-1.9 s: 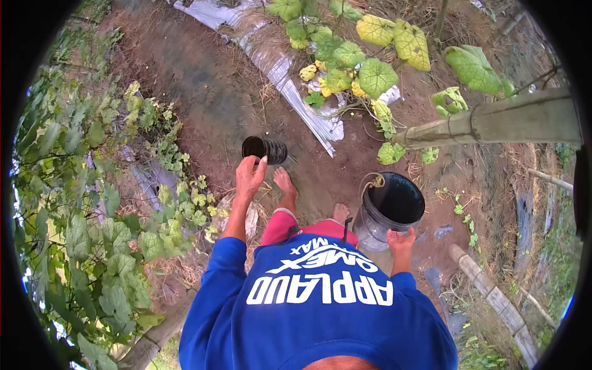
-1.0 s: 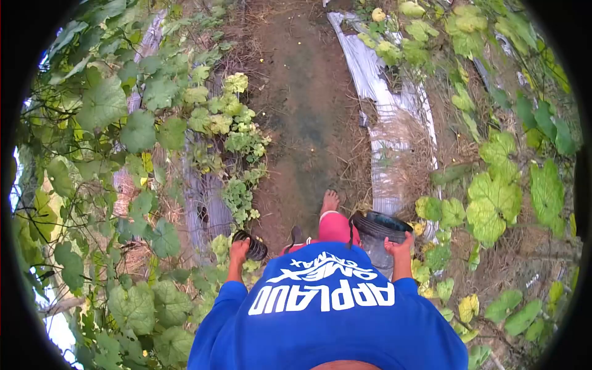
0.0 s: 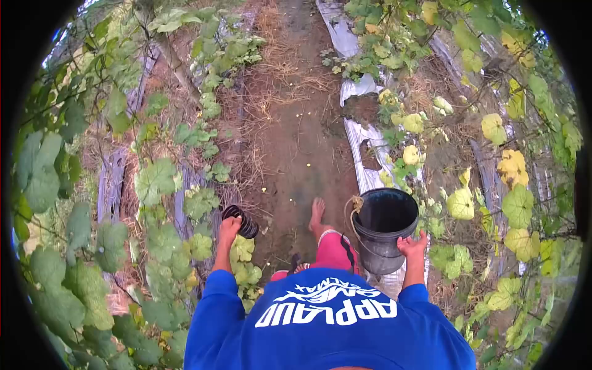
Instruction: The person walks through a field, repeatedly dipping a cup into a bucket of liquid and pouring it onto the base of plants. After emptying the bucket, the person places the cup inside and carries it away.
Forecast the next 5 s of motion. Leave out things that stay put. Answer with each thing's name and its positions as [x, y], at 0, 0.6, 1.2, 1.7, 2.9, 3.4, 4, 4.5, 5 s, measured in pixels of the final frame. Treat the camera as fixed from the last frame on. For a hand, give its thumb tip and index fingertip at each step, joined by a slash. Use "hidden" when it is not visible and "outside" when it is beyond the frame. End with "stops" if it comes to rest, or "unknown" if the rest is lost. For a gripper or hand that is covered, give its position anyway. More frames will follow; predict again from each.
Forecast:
black plastic bucket: [384, 228] [339, 97] outside outside outside outside stops
small black ribbed cup: [240, 222] [234, 150] [252, 5] outside outside outside outside stops
left hand: [239, 217]/[236, 226] [233, 142]/[231, 152] [249, 6]/[247, 10] outside outside outside outside stops
right hand: [423, 231]/[405, 236] [357, 79]/[352, 97] outside outside outside outside stops

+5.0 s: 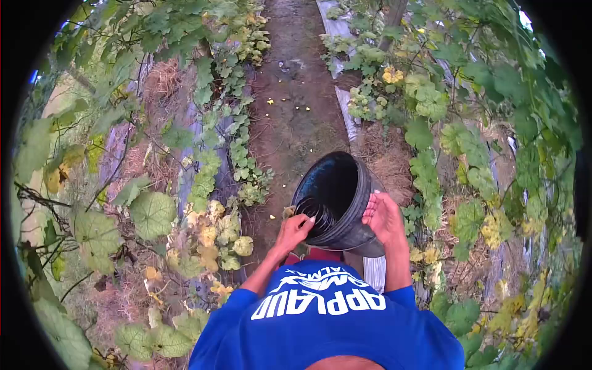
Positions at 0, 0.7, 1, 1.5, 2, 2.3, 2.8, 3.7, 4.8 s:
black plastic bucket: [339, 203] [303, 19] [298, 6] outside outside outside outside outside outside
small black ribbed cup: [314, 214] [294, 35] [288, 19] outside outside outside outside outside outside
left hand: [313, 223]/[309, 227] [291, 35]/[290, 39] [285, 19]/[283, 22] outside outside outside outside outside outside
right hand: [378, 192]/[371, 199] [330, 12]/[328, 18] [313, 0]/[311, 4] outside outside outside outside outside outside

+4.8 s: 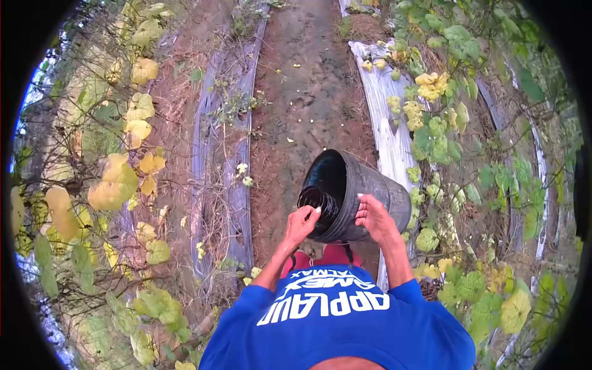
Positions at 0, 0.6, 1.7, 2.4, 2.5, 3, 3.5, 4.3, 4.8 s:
black plastic bucket: [350, 197] [289, 39] outside outside outside outside outside outside outside
small black ribbed cup: [316, 204] [288, 60] outside outside outside outside outside outside outside
left hand: [319, 210]/[313, 217] [288, 60]/[287, 68] outside outside outside outside outside outside outside
right hand: [362, 197]/[360, 201] [318, 26]/[315, 33] outside outside outside outside outside outside outside

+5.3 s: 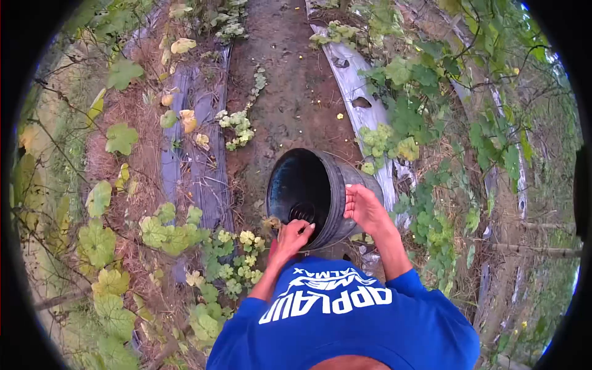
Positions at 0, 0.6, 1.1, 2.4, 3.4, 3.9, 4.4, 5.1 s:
black plastic bucket: [319, 198] [298, 17] outside outside outside outside stops
small black ribbed cup: [302, 216] [283, 41] outside outside outside outside stops
left hand: [312, 224]/[310, 225] [287, 42]/[284, 47] outside/[268, 2] outside outside outside outside outside
right hand: [350, 184]/[349, 190] [311, 12]/[311, 18] outside outside outside outside stops

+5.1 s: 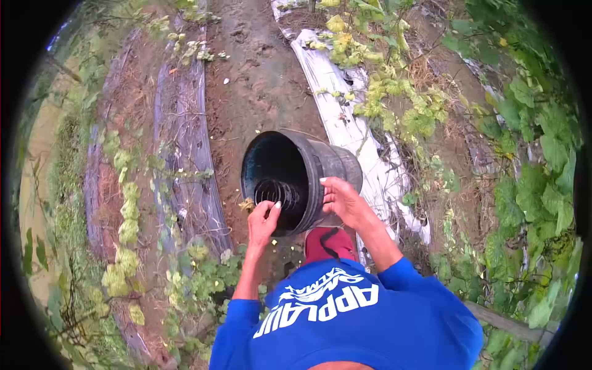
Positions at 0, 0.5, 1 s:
black plastic bucket: [297, 180] [262, 66] outside
small black ribbed cup: [277, 195] [241, 94] [235, 16]
left hand: [279, 204]/[277, 210] [246, 95]/[245, 106] [231, 15]/[226, 20]
right hand: [328, 180]/[323, 183] [260, 54]/[263, 63] outside

